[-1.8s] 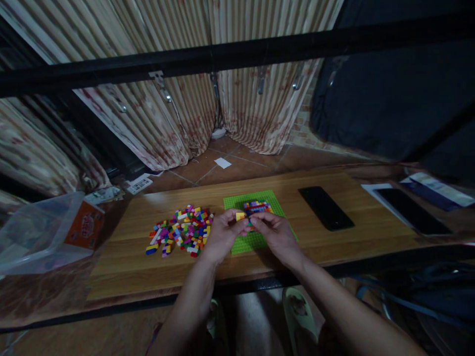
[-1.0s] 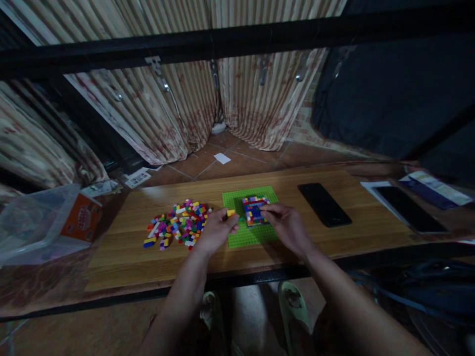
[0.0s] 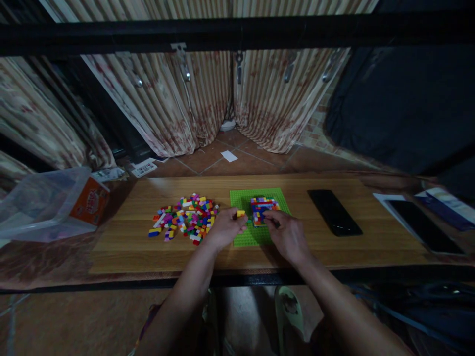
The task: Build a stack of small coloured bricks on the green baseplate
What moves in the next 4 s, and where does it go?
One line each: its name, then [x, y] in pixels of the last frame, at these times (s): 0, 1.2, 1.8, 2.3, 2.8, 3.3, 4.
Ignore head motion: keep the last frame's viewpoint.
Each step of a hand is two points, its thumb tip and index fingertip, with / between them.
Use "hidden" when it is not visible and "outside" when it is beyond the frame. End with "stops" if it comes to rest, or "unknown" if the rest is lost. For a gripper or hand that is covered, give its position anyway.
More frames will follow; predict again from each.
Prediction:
handful of small bricks with yellow on top: [241, 213] [244, 212] [251, 211] [238, 206] stops
left hand: [249, 218]/[245, 223] [254, 217]/[250, 219] [265, 216]/[260, 220] [250, 209]/[245, 214] [249, 210]/[245, 215] [249, 211]/[245, 215] [251, 214]/[248, 216]

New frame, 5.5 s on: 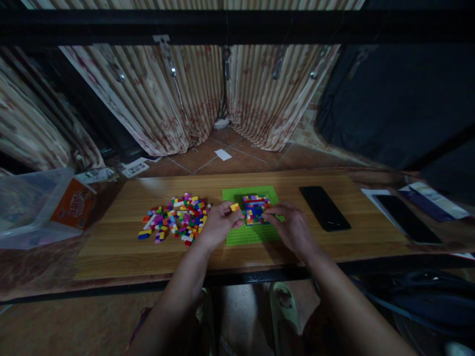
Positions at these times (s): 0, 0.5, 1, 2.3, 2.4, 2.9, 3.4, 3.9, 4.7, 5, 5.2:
handful of small bricks with yellow on top: [235, 208] [235, 207] [233, 207] [246, 208] [246, 209] [235, 205] [236, 207] [235, 206] [236, 207] [241, 209] [248, 212]
left hand: [247, 213]/[242, 214] [245, 213]/[241, 214] [244, 213]/[240, 213] [256, 215]/[252, 215] [256, 216]/[252, 218] [247, 209]/[243, 215] [246, 212]/[242, 216] [245, 213]/[241, 216] [245, 214]/[241, 217] [249, 214]/[245, 219] [254, 217]/[251, 222]
right hand: [265, 215]/[263, 216] [259, 217]/[257, 218] [266, 214]/[260, 216] [257, 213]/[253, 219] [257, 214]/[253, 220] [270, 212]/[268, 213] [264, 216]/[263, 217] [267, 215]/[264, 217] [266, 213]/[262, 219] [265, 209]/[261, 213] [258, 209]/[254, 213]

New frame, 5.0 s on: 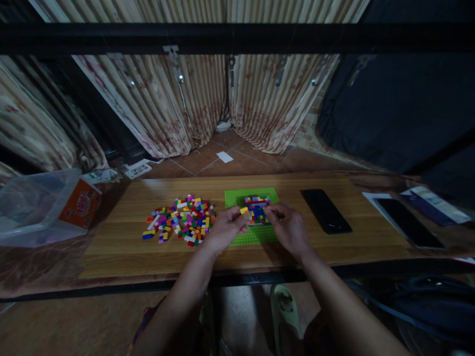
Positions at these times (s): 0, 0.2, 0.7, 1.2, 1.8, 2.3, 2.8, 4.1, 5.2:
handful of small bricks with yellow on top: [244, 211] [251, 214] [254, 217] [246, 213] [243, 213] [243, 213] [243, 214] [251, 214] [245, 212]
left hand: [252, 216]/[248, 221] [257, 218]/[253, 224] [261, 220]/[257, 229] [251, 213]/[248, 223] [249, 212]/[245, 222] [248, 213]/[244, 222] [247, 213]/[244, 222] [261, 219]/[257, 220] [253, 216]/[248, 219]
right hand: [267, 211]/[264, 215] [261, 211]/[257, 215] [259, 216]/[256, 220] [274, 213]/[272, 215] [267, 217]/[263, 218] [272, 216]/[266, 214] [270, 214]/[268, 213] [260, 216]/[258, 223] [272, 213]/[270, 214]

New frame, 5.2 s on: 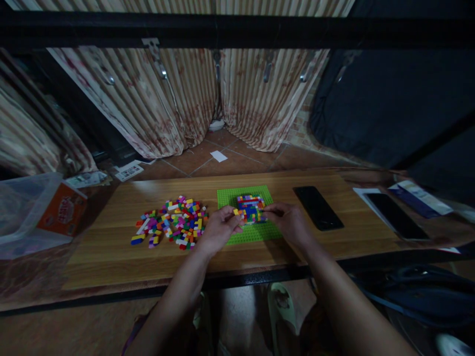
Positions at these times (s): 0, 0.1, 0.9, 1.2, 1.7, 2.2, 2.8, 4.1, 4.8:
handful of small bricks with yellow on top: [237, 213] [237, 213] [241, 214] [248, 214] [247, 214] [239, 213] [239, 216] [262, 218] [261, 215]
left hand: [246, 216]/[241, 219] [245, 217]/[240, 219] [247, 217]/[245, 220] [255, 218]/[253, 220] [253, 216]/[251, 220] [243, 212]/[241, 221] [242, 213]/[240, 221] [260, 221]/[261, 219] [255, 223]/[258, 218]
right hand: [265, 212]/[263, 213] [267, 209]/[266, 211] [261, 209]/[266, 213] [255, 213]/[252, 214] [273, 208]/[270, 210] [267, 213]/[265, 212] [268, 209]/[266, 210] [267, 221]/[263, 218] [265, 216]/[266, 216]

